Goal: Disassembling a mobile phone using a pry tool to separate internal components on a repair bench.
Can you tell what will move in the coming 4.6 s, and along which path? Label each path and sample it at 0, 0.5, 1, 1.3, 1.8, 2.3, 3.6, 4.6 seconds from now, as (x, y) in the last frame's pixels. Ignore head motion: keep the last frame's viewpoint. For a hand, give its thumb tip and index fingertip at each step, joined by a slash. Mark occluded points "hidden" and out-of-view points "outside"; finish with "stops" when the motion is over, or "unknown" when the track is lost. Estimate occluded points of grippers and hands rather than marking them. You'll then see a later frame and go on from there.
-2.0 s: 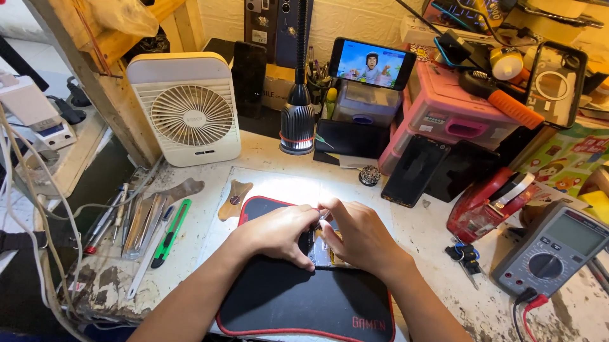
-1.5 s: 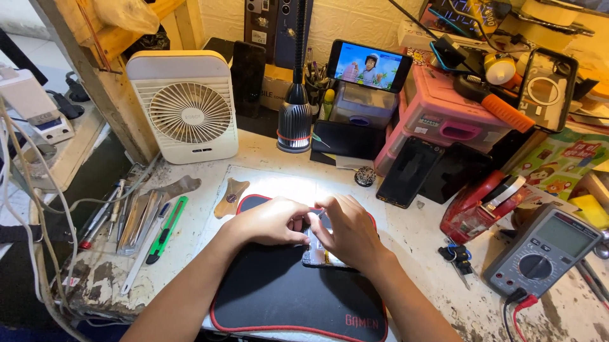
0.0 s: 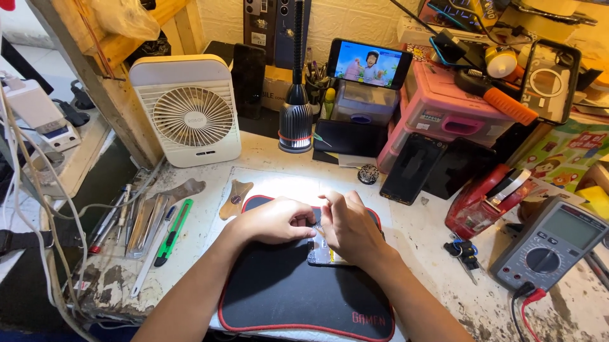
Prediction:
right hand: (322, 209)/(322, 204) (318, 211)/(322, 207) (321, 217)/(320, 208) (317, 220)/(318, 206) (319, 220)/(319, 204) (314, 219)/(319, 204) (318, 217)/(320, 203) (320, 229)/(315, 212)

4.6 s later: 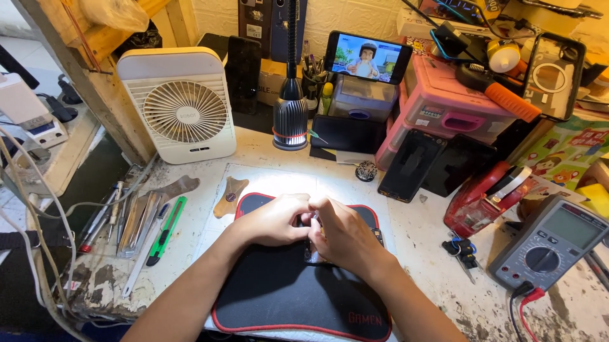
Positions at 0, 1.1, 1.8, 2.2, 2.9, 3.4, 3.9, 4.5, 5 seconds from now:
thin metal pry tool: (313, 215) (312, 213) (312, 213) (313, 213) (318, 211) stops
left hand: (313, 230)/(312, 222) (321, 226)/(316, 216) (323, 226)/(323, 215) (320, 226)/(320, 215) (318, 218)/(324, 210) (315, 217)/(318, 216) stops
right hand: (318, 227)/(313, 211) (303, 225)/(309, 209) (304, 223)/(309, 208) (304, 224)/(308, 208) (307, 217)/(313, 199) (311, 213)/(317, 196) stops

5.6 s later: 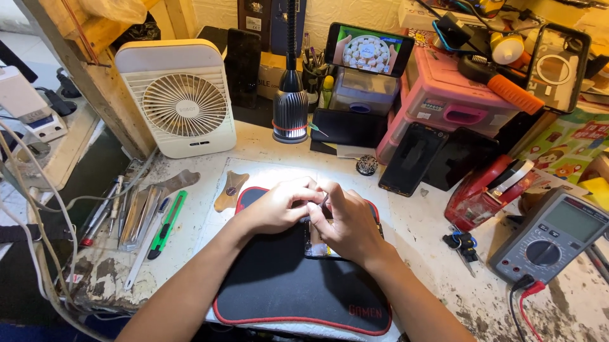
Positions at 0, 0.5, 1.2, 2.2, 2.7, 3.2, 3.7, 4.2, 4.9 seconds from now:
thin metal pry tool: (322, 201) (322, 203) (325, 202) (323, 205) (321, 211) (318, 208) stops
left hand: (314, 208)/(321, 207) (314, 209)/(320, 208) (308, 213)/(312, 204) (303, 209)/(305, 210) (303, 209)/(303, 210) (302, 210)/(302, 211) (302, 209)/(303, 211) stops
right hand: (313, 209)/(318, 193) (313, 209)/(318, 196) (321, 204)/(324, 196) (318, 215)/(319, 195) (313, 217)/(318, 197) (313, 218)/(311, 199) (311, 226)/(305, 207) (313, 218)/(310, 201) (310, 214)/(312, 205)

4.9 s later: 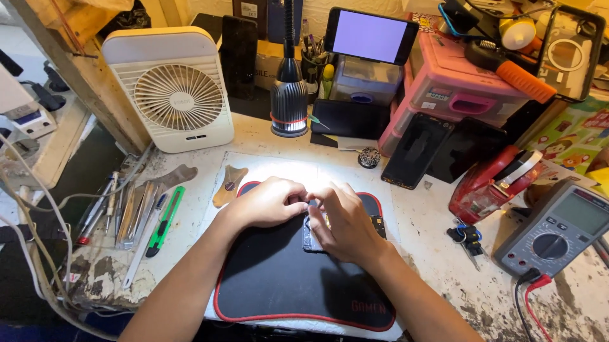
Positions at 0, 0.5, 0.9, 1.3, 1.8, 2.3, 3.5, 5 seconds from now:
left hand: (305, 204)/(307, 204) (305, 208)/(307, 207) (303, 209)/(306, 207) (305, 208)/(308, 207) (305, 207)/(308, 206) (303, 221)/(309, 212) (298, 201)/(292, 203) (300, 201)/(295, 204)
right hand: (309, 209)/(311, 200) (315, 205)/(314, 199) (315, 211)/(313, 193) (313, 214)/(312, 194) (310, 216)/(311, 196) (317, 210)/(322, 192) (316, 213)/(320, 199) (305, 223)/(299, 207)

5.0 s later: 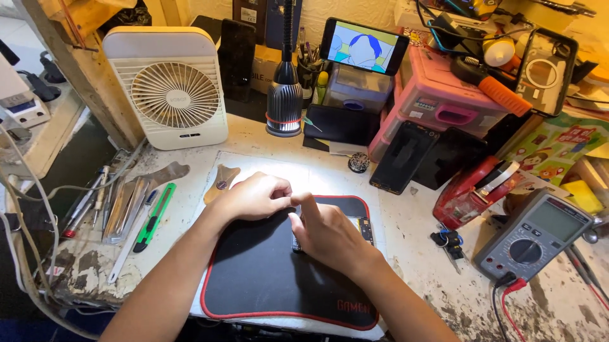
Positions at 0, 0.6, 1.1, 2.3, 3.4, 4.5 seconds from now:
opened mobile phone: (331, 231) (331, 231) (331, 231) (331, 231) (339, 218) (336, 221)
thin metal pry tool: (299, 211) (298, 217) (311, 209) (302, 219) (314, 201) (320, 199)
left hand: (292, 200)/(287, 203) (292, 201)/(288, 205) (283, 187)/(279, 193) (272, 217)/(279, 206) (296, 221)/(307, 193) (298, 207)/(304, 198)
right hand: (296, 221)/(292, 205) (293, 221)/(289, 210) (305, 218)/(308, 203) (303, 227)/(301, 205) (310, 208)/(312, 191) (313, 203)/(319, 188)

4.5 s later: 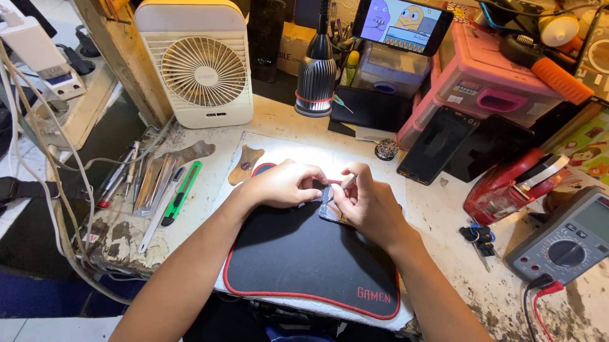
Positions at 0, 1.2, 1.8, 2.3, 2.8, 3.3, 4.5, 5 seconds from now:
thin metal pry tool: (344, 185) (336, 190) (340, 190) (341, 185) (345, 185) (346, 185) (359, 185) (345, 190)
left hand: (320, 192)/(327, 184) (322, 214)/(325, 193) (326, 209)/(330, 194) (320, 197)/(330, 189) (318, 197)/(326, 193) (322, 199)/(327, 194) (324, 189)/(321, 189) (306, 171)/(293, 180)
right hand: (336, 189)/(344, 174) (333, 194)/(332, 181) (334, 190)/(339, 182) (339, 190)/(345, 181) (334, 192)/(343, 174) (335, 192)/(342, 173) (350, 186)/(366, 167) (334, 196)/(341, 180)

